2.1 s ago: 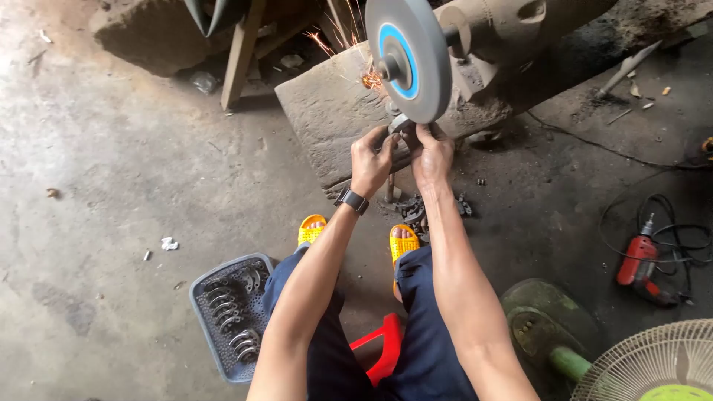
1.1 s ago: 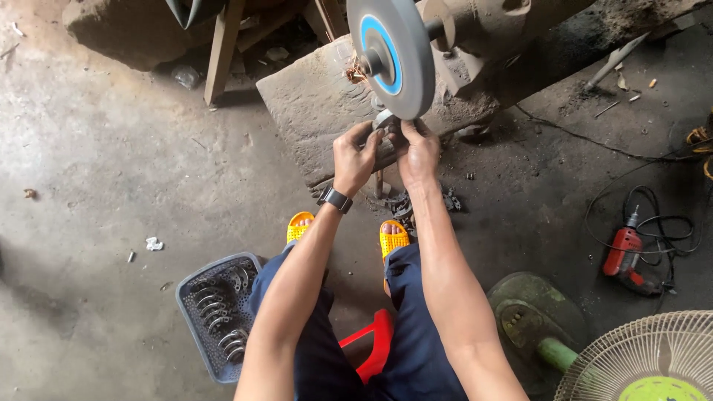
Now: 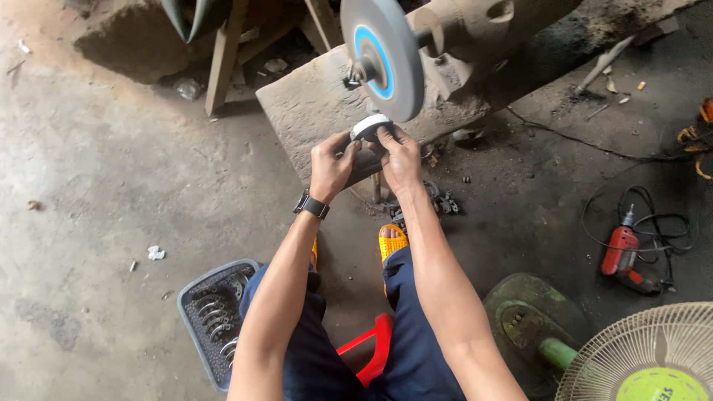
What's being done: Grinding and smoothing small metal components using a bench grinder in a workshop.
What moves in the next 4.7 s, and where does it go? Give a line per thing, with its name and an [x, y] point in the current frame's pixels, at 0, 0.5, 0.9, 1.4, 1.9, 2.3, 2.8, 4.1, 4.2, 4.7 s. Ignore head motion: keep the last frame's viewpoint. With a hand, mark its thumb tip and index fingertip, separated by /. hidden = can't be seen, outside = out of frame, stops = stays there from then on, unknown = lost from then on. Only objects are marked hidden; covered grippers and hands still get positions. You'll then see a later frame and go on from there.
curved metal clutch shoe with smooth rim: [371, 125] [378, 118] [367, 118] [378, 122] [370, 120] [371, 121] [358, 131] [370, 123] [366, 124] [395, 135]
left hand: [357, 140]/[356, 131] [371, 130]/[372, 126] [356, 134]/[356, 133] [368, 140]/[368, 136] [361, 137]/[361, 136] [365, 134]/[364, 128] [345, 147]/[342, 135] [361, 142]/[362, 134] [355, 143]/[356, 132] [381, 143]/[378, 136]
right hand: [379, 125]/[376, 124] [393, 118]/[393, 115] [378, 119]/[377, 119] [391, 121]/[389, 120] [382, 119]/[378, 121] [387, 120]/[386, 118] [367, 133]/[366, 128] [384, 122]/[380, 121] [375, 123]/[374, 123] [404, 137]/[402, 135]

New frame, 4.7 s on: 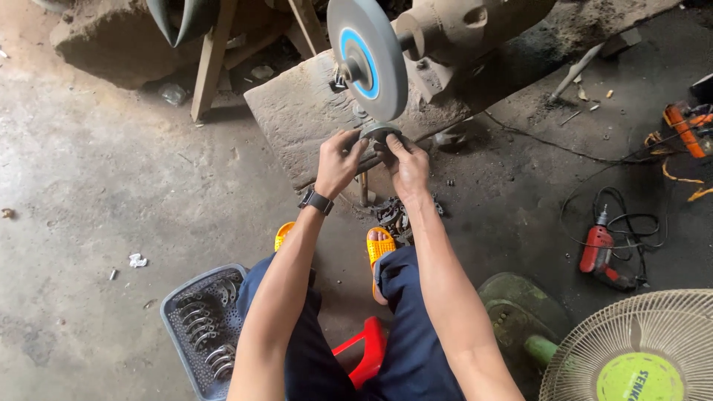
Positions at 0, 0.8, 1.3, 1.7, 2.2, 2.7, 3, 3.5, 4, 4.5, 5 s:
curved metal clutch shoe with smooth rim: [380, 133] [369, 127] [359, 131] [378, 127] [376, 124] [363, 136] [361, 178] [325, 276] [285, 324] outside outside
left hand: [367, 140]/[364, 134] [367, 136]/[370, 139] [357, 151]/[357, 146] [359, 136]/[361, 125] [364, 133]/[362, 123] [349, 155]/[345, 147] [366, 204]/[359, 189] [333, 317]/[328, 290] [299, 363]/[293, 343] outside outside
right hand: [389, 134]/[387, 133] [387, 123]/[387, 126] [368, 127]/[367, 127] [387, 133]/[388, 130] [388, 126]/[389, 123] [372, 138]/[372, 133] [368, 169]/[366, 169] [333, 257]/[330, 259] [298, 305]/[293, 311] [376, 234]/[375, 237] [382, 221]/[382, 218]

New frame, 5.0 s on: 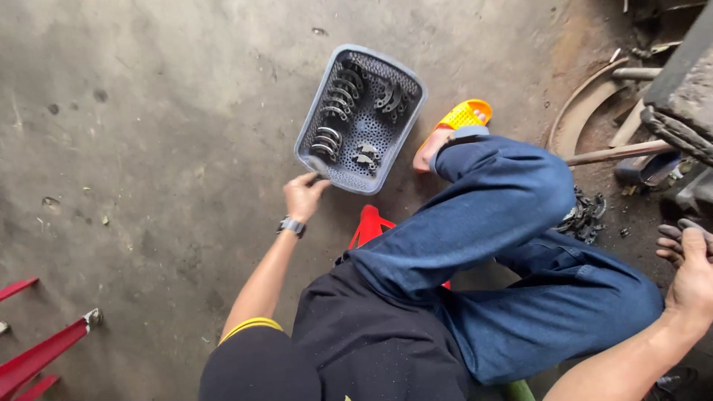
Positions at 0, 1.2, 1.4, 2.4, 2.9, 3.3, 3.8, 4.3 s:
curved metal clutch shoe with smooth rim: [315, 169] [360, 159] [364, 159] hidden hidden hidden hidden hidden
curved metal clutch shoe with rough rim: hidden hidden hidden [524, 272] [579, 244] [598, 277] outside outside
left hand: [330, 181]/[321, 174] [368, 166]/[361, 167] [371, 170]/[366, 166] unknown
right hand: [690, 229]/[683, 223] [660, 208]/[653, 204] [668, 212]/[659, 208] [528, 269]/[527, 271] [575, 244]/[579, 244] [602, 273]/[602, 281] outside outside

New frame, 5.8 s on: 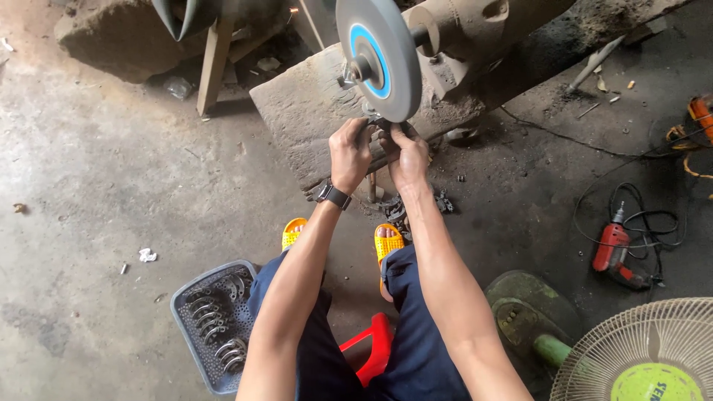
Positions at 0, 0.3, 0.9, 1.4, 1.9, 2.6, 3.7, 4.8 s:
curved metal clutch shoe with rough rim: [380, 124] [381, 124] [372, 124] [374, 122] [370, 124] [354, 126] [353, 120] [363, 122]
left hand: [371, 126]/[371, 125] [372, 127]/[373, 127] [363, 136]/[362, 134] [367, 131]/[371, 129] [362, 133]/[362, 132] [342, 142]/[341, 143] [342, 138]/[343, 136] [354, 144]/[355, 140]
right hand: [393, 120]/[394, 120] [395, 117]/[398, 116] [382, 124]/[383, 124] [391, 120]/[390, 120] [383, 122]/[383, 121] [360, 126]/[360, 124] [360, 122]/[360, 120] [370, 122]/[368, 123]

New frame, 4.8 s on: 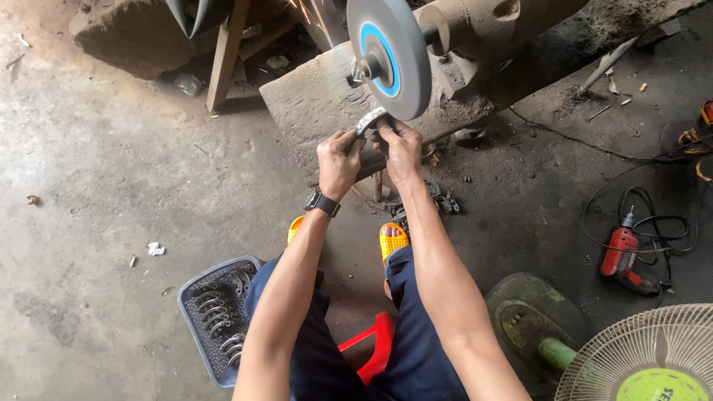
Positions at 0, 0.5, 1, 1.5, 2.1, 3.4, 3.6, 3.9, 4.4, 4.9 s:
curved metal clutch shoe with rough rim: [372, 119] [363, 115] [372, 119] [370, 118] [355, 126] [366, 117] [359, 122] [375, 125] [402, 123] [403, 122]
left hand: [363, 141]/[363, 137] [352, 138]/[353, 137] [361, 140]/[363, 139] [360, 137]/[361, 138] [342, 140]/[343, 137] [355, 137]/[356, 138] [346, 139]/[346, 140] [359, 137]/[358, 132] [394, 123]/[394, 129] [394, 124]/[394, 126]
right hand: [379, 119]/[377, 120] [370, 118]/[369, 119] [381, 120]/[378, 120] [380, 119]/[377, 119] [361, 127]/[361, 122] [375, 120]/[373, 119] [365, 125]/[364, 121] [381, 130]/[382, 125] [417, 113]/[417, 112] [418, 113]/[416, 114]

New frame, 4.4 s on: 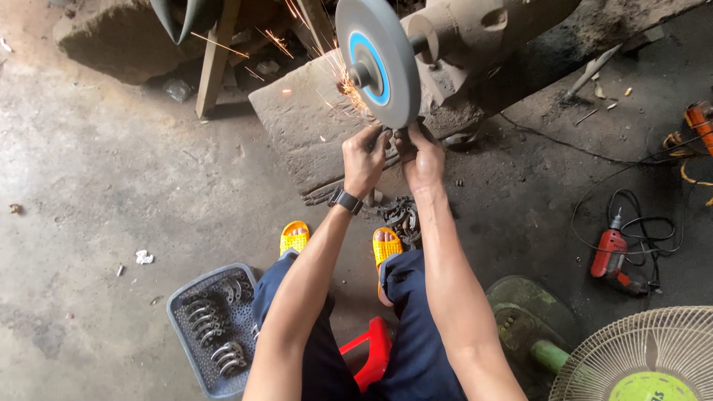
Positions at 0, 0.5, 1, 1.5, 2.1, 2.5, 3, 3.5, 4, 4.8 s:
curved metal clutch shoe with rough rim: [396, 130] [396, 130] [367, 136] [380, 132] [366, 137] [400, 136] [388, 138] [367, 137] [398, 131] [373, 150]
left hand: [387, 131]/[387, 137] [387, 132]/[387, 133] [349, 150]/[349, 150] [372, 143]/[372, 142] [349, 152]/[349, 146] [382, 138]/[386, 140] [377, 145]/[380, 143] [357, 157]/[361, 155] [373, 136]/[378, 133] [358, 175]/[359, 171]
right hand: [410, 121]/[410, 119] [411, 120]/[410, 121] [375, 139]/[375, 135] [395, 127]/[394, 124] [373, 138]/[371, 132] [412, 139]/[404, 141] [403, 129]/[397, 134] [382, 132]/[378, 134] [402, 133]/[399, 129] [379, 150]/[374, 146]

